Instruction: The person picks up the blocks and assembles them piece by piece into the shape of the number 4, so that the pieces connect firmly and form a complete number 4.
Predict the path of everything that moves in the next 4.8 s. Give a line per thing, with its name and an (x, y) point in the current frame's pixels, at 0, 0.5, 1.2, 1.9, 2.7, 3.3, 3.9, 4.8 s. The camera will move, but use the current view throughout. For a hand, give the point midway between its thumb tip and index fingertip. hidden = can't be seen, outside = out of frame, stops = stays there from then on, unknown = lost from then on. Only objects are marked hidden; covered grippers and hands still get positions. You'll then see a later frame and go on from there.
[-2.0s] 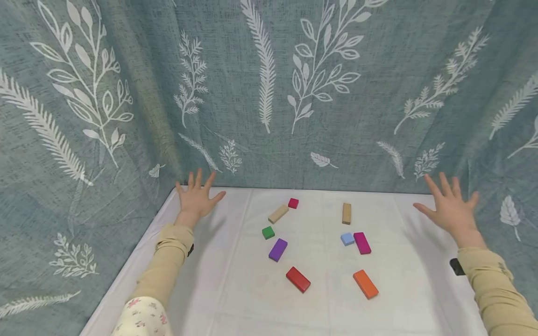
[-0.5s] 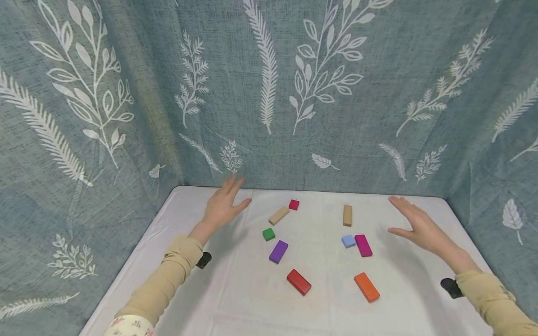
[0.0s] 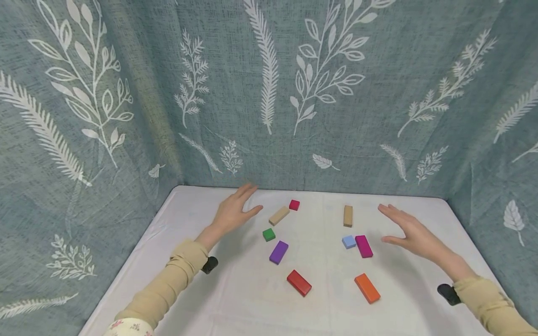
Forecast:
long red block: (299, 283) (299, 283) (299, 283) (299, 283) (300, 285) (301, 284) (302, 275) (316, 262)
long orange block: (367, 288) (367, 288) (367, 288) (367, 288) (367, 288) (367, 289) (365, 285) (357, 274)
left hand: (250, 195) (267, 210) (282, 241) (283, 265) (289, 278) (290, 284) (291, 272) (305, 259)
right hand: (366, 223) (360, 234) (356, 249) (354, 267) (352, 281) (351, 284) (351, 281) (345, 270)

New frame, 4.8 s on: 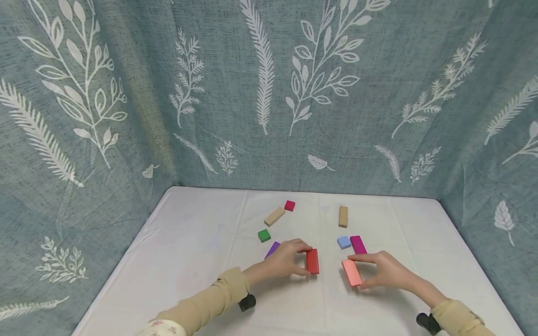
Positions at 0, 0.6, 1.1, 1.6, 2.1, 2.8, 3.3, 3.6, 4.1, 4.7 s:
long red block: (312, 261) (318, 258) (321, 259) stops
long orange block: (352, 273) (348, 269) (346, 269) (341, 271) (335, 274) (331, 281) (328, 281) stops
right hand: (340, 269) (336, 266) (333, 266) (329, 268) (323, 270) (319, 277) stops

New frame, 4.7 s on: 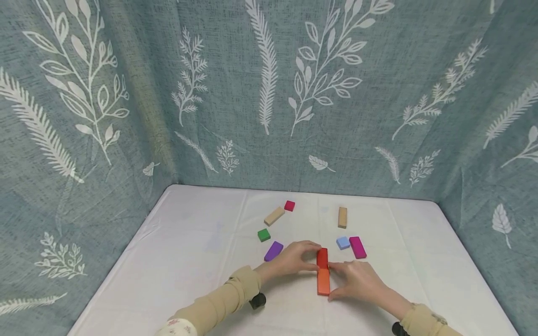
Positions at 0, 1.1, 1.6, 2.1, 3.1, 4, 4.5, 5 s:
small light blue square block: (343, 243) (343, 243) (343, 243) (343, 243) (341, 243) (335, 247) (331, 241) (327, 236)
left hand: (309, 256) (314, 271) stops
right hand: (315, 277) (324, 266) (325, 251) (327, 237) (329, 240) (322, 245) (320, 239) (315, 234)

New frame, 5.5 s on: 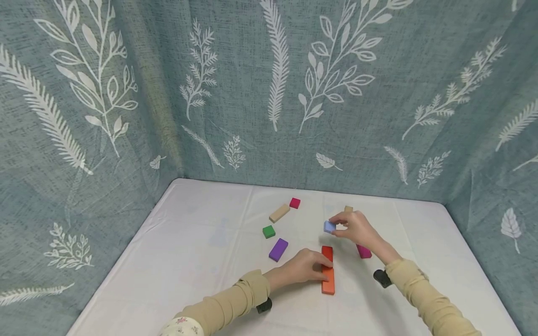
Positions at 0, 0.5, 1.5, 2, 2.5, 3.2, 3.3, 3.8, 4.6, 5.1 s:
small light blue square block: (330, 227) (328, 229) (327, 240) stops
right hand: (318, 226) (316, 228) (315, 238) (314, 239) (314, 239) (314, 238) (314, 238) (317, 234) (341, 234) (352, 237)

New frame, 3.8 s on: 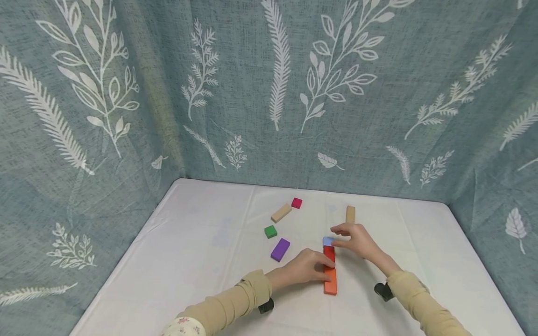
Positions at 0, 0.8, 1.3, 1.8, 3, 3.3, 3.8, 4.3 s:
right hand: (319, 235) (344, 234) (354, 237) (356, 244) (353, 249) (355, 247) (357, 245) (356, 239)

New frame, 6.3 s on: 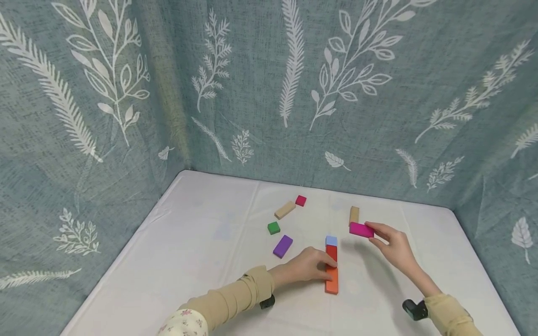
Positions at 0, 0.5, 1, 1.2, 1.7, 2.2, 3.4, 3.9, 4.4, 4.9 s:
long magenta block: (361, 231) (359, 231) (355, 236) (354, 237) (351, 241) (349, 244) stops
right hand: (354, 230) (352, 231) (348, 235) (347, 236) (344, 239) (341, 241) (339, 242) unknown

